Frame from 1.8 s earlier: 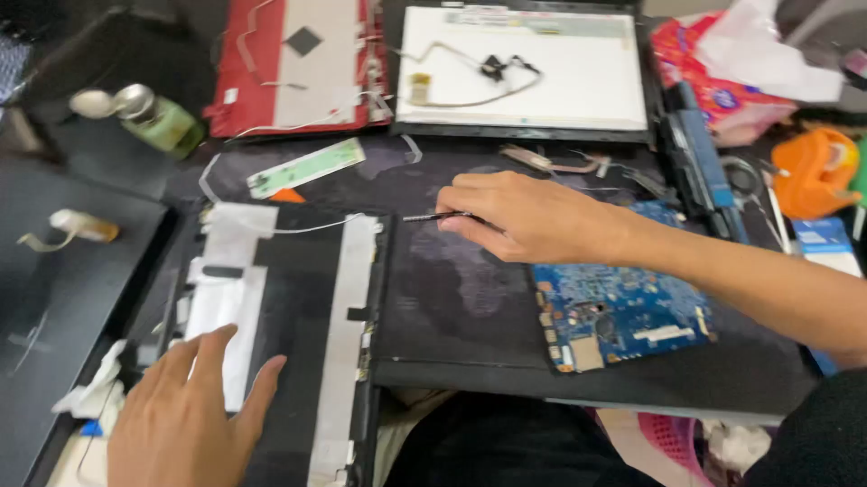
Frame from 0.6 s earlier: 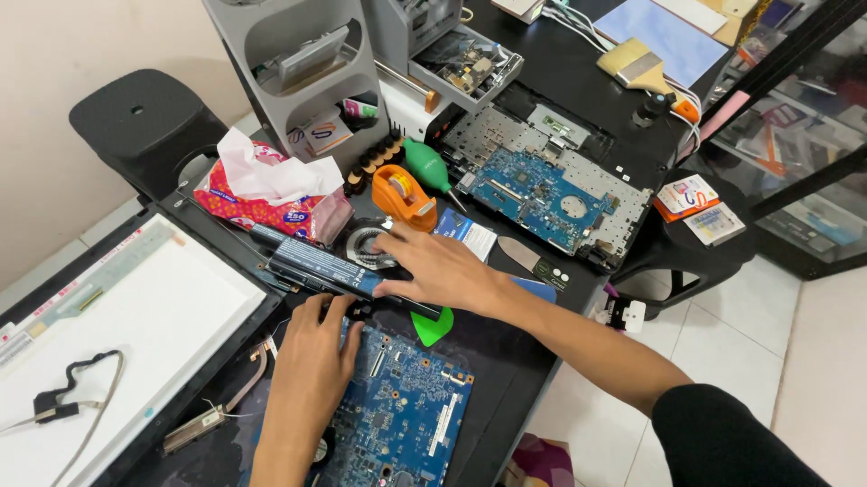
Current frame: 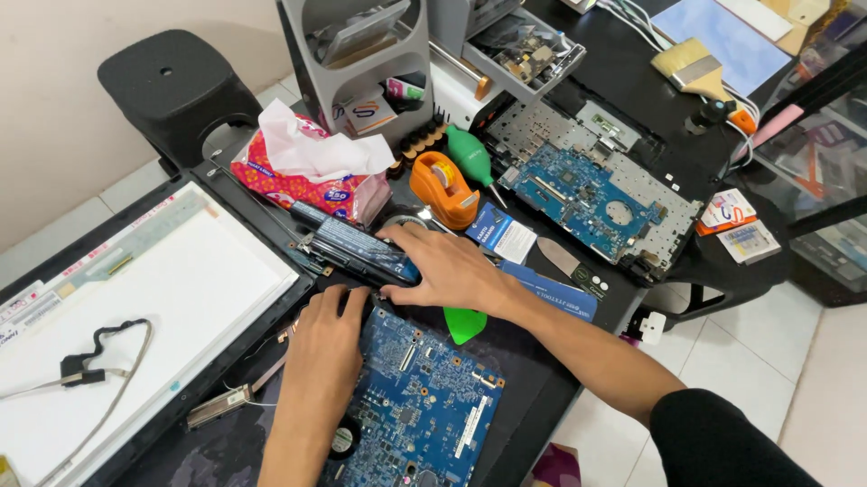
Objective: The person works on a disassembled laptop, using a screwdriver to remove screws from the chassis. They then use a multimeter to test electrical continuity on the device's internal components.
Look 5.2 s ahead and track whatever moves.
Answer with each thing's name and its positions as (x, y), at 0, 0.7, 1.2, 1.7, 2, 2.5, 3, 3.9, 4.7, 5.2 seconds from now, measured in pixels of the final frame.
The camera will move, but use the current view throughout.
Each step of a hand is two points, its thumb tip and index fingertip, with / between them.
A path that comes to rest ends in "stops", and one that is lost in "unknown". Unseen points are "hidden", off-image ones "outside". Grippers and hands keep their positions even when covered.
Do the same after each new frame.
slim metal precision screwdriver: (422, 228) (428, 230) (397, 268) (402, 267) (328, 331) (255, 381) outside outside outside outside
black laptop battery with blue label: (359, 246) (388, 236) (380, 235) (387, 215) (387, 215) (387, 215) hidden hidden hidden hidden
left hand: (343, 328)/(361, 288) (344, 322)/(355, 285) (330, 293)/(342, 258) (258, 357)/(270, 336) (207, 432)/(217, 411) outside outside outside unknown
right hand: (385, 297)/(383, 231) (400, 245)/(399, 231) (376, 281)/(375, 263) (372, 276)/(384, 270) (315, 366)/(312, 349) (261, 409)/(245, 380) outside outside outside outside

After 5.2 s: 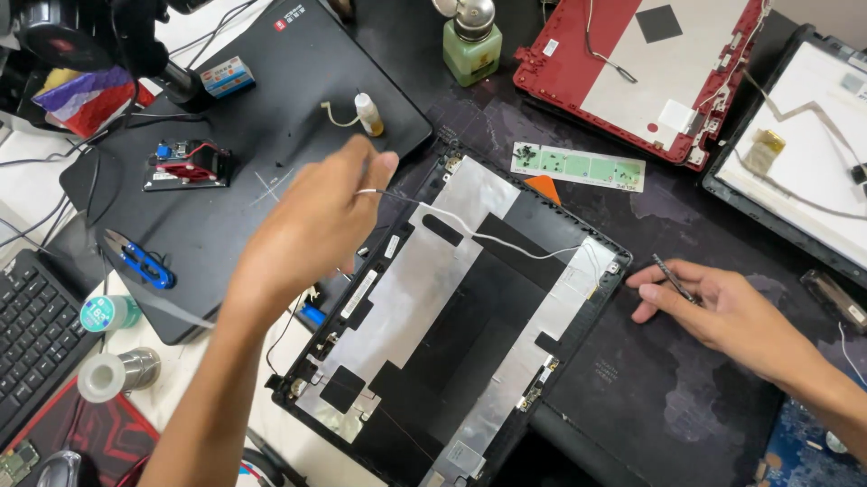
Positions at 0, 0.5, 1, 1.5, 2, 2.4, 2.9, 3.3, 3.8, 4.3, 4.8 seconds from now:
slim metal precision screwdriver: (676, 280) (642, 315) (663, 159) (436, 184) (406, 210) (404, 239) (387, 249) (415, 179) (536, 160) (529, 184) (515, 134)
black laptop lid with foil lining: (454, 322) (458, 323) (554, 332) (506, 341) (466, 344) (461, 366) (482, 383) (469, 386) (487, 370) (501, 381) (463, 355)
white antenna cable: (454, 223) (449, 274) (469, 255) (479, 332) (453, 371) (425, 414) (376, 436) (362, 431) (361, 416) (368, 414) (344, 411)
orange square screw tray: (543, 188) (543, 188) (543, 188) (543, 188) (543, 188) (543, 188) (543, 188) (543, 188) (518, 200) (512, 202) (489, 148)
small metal connector part: hidden hidden hidden hidden hidden (372, 272) (378, 259) (400, 196) (410, 197) stops
left hand: (390, 154)/(365, 185) (397, 214)/(398, 211) (367, 275)/(373, 286) (494, 483)/(496, 436) unknown
right hand: (644, 287)/(634, 287) (612, 324)/(608, 324) (633, 205)/(624, 171) (432, 235)/(440, 219) (405, 264)/(419, 241) (404, 285)/(406, 255) (377, 279)/(367, 251) (409, 212)/(411, 183) (523, 205)/(510, 159) (532, 237)/(485, 153) (503, 189)/(495, 102)

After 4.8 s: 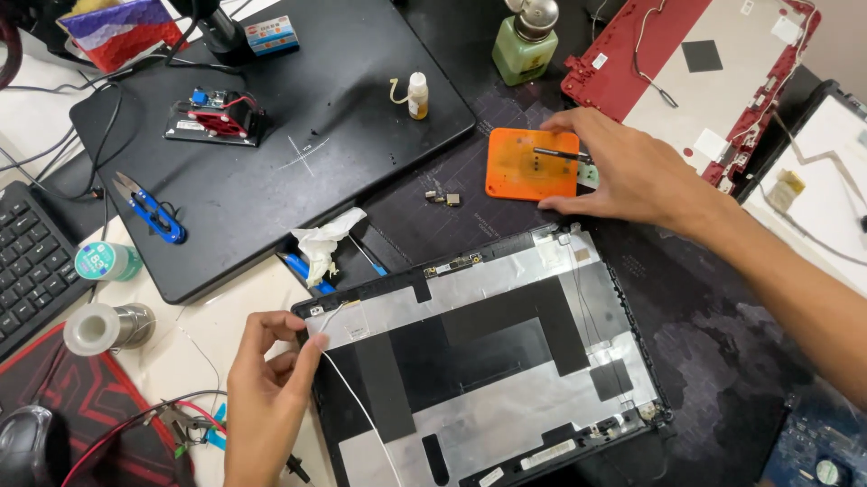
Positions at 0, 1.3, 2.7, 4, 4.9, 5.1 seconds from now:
slim metal precision screwdriver: (566, 156) (359, 334) (385, 380) (387, 360) (406, 368) (404, 373)
black laptop lid with foil lining: (481, 365) (468, 373) (462, 358) (467, 366) (467, 371) (469, 377)
white antenna cable: (360, 409) (345, 428) (341, 412) (338, 423) (336, 431) (338, 437)
left hand: (319, 339)/(303, 337) (312, 362)/(304, 348) (317, 354)/(302, 347) (319, 357)/(305, 351) (319, 355)/(311, 350) (315, 349)/(311, 348)
right hand: (545, 206)/(551, 122) (363, 347)/(365, 316) (381, 362)/(349, 365) (390, 365)/(351, 362) (374, 374)/(353, 367) (372, 385)/(354, 368)

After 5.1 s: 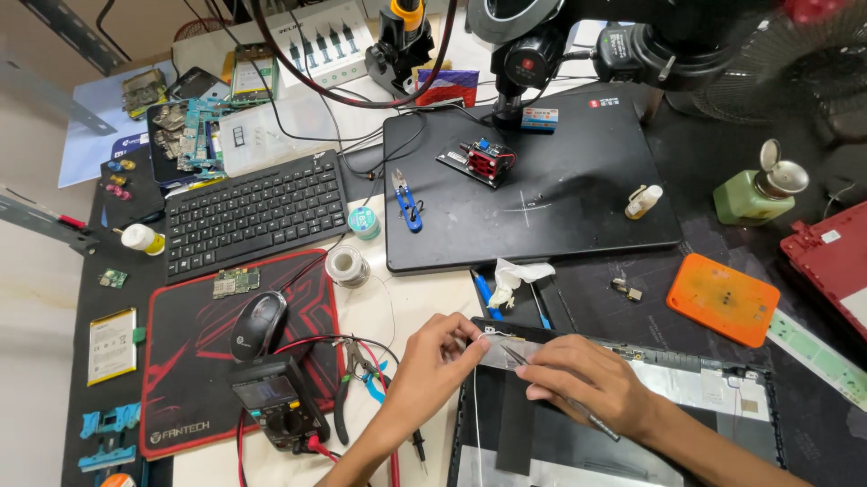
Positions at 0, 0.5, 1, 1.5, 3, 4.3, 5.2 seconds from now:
slim metal precision screwdriver: (562, 395) (623, 297) (616, 260) (597, 271) (571, 282) (614, 259) (625, 306)
black laptop lid with foil lining: (616, 430) (629, 417) (647, 416) (649, 410) (653, 421) (579, 414) (512, 429)
white antenna cable: (477, 419) (492, 393) (504, 394) (510, 390) (508, 401) (521, 290) (551, 331)
left hand: (486, 342)/(477, 341) (510, 306)/(501, 318) (522, 314)/(513, 316) (527, 313)/(516, 316) (528, 324)/(513, 332) (506, 320)/(504, 289) (531, 339)/(534, 324)
right hand: (525, 392)/(526, 367) (591, 303)/(590, 302) (581, 296)/(612, 295) (564, 318)/(569, 300) (547, 329)/(569, 314) (582, 292)/(616, 297) (626, 326)/(616, 308)

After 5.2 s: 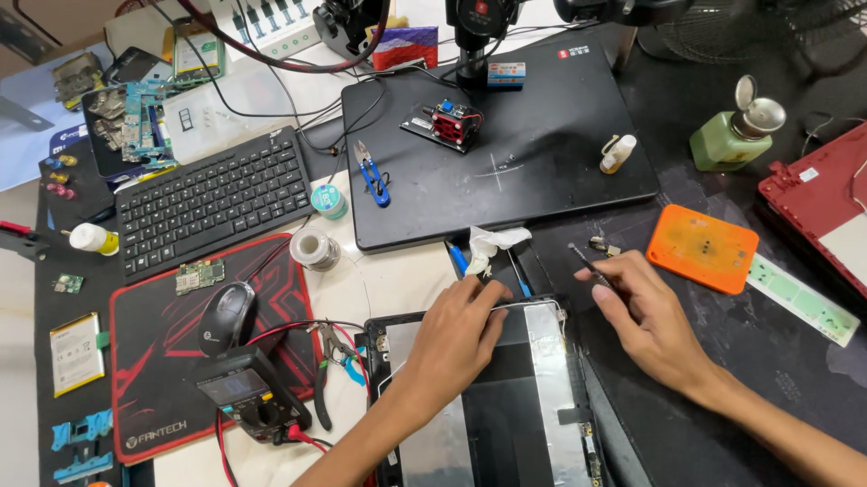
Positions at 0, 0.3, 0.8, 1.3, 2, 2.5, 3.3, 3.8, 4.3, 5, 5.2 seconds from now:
slim metal precision screwdriver: (596, 272) (619, 261) (688, 255) (666, 249) (638, 247) (642, 258) (638, 259) (645, 257) stops
black laptop lid with foil lining: (488, 406) (488, 403) (532, 394) (536, 407) (554, 378) (556, 363) (551, 367) stops
white antenna cable: (522, 304) (518, 301) (531, 275) (530, 286) (557, 267) (571, 272) (574, 284) (574, 281) (573, 278) stops
left hand: (502, 314)/(504, 298) (508, 305)/(510, 296) (513, 285)/(515, 278) (502, 302)/(506, 291) (545, 280)/(548, 255) (564, 267)/(557, 258) (568, 276)/(561, 268) (569, 273)/(563, 269) (568, 269)/(560, 264) stops
right hand: (597, 292)/(588, 274) (614, 281)/(606, 255) (651, 265)/(664, 254) (640, 257)/(648, 246) (617, 256)/(620, 248) (620, 270)/(620, 261) (619, 271)/(617, 261) (625, 266)/(621, 259) stops

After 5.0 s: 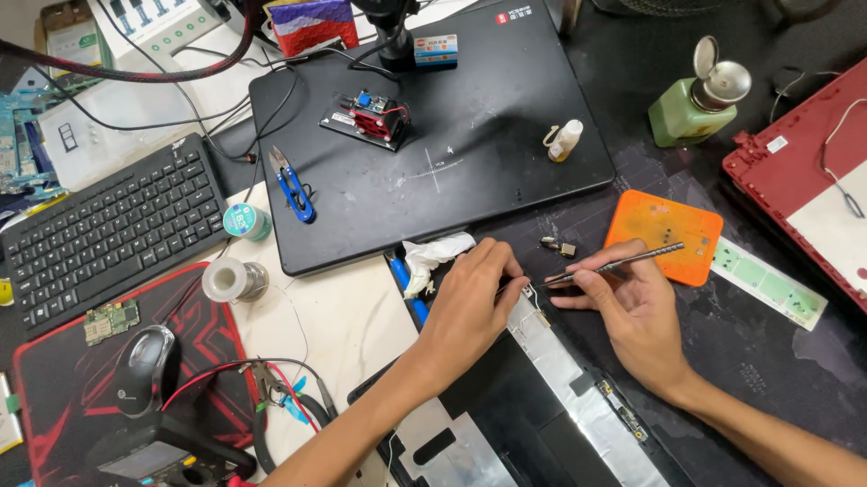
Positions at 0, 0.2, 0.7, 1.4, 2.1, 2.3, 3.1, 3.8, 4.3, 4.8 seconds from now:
slim metal precision screwdriver: (612, 264) (613, 265) (607, 287) (593, 312) (594, 301) (598, 292) (598, 297) (600, 298) (585, 311) (579, 329)
black laptop lid with foil lining: (508, 406) (509, 407) (506, 404) (503, 400) (505, 400) (506, 400) (509, 407) (528, 421) (519, 409) (518, 407)
white antenna cable: (528, 291) (529, 289) (522, 279) (510, 273) (516, 275) (518, 275) (521, 281) (521, 285) (508, 286) (509, 285)
left hand: (524, 280)/(512, 275) (525, 280)/(511, 274) (516, 283)/(510, 273) (495, 290)/(494, 270) (501, 291)/(503, 277) (504, 287)/(503, 280) (491, 309)/(507, 292) (501, 328)/(517, 287) (508, 329)/(513, 283) (492, 321)/(482, 310)
right hand: (586, 277)/(587, 265) (585, 278)/(587, 266) (572, 294)/(574, 284) (562, 307)/(560, 301) (566, 300)/(563, 294) (568, 295)/(567, 284) (566, 299)/(566, 288) (568, 302)/(570, 289) (559, 310)/(557, 302) (551, 319)/(552, 309)

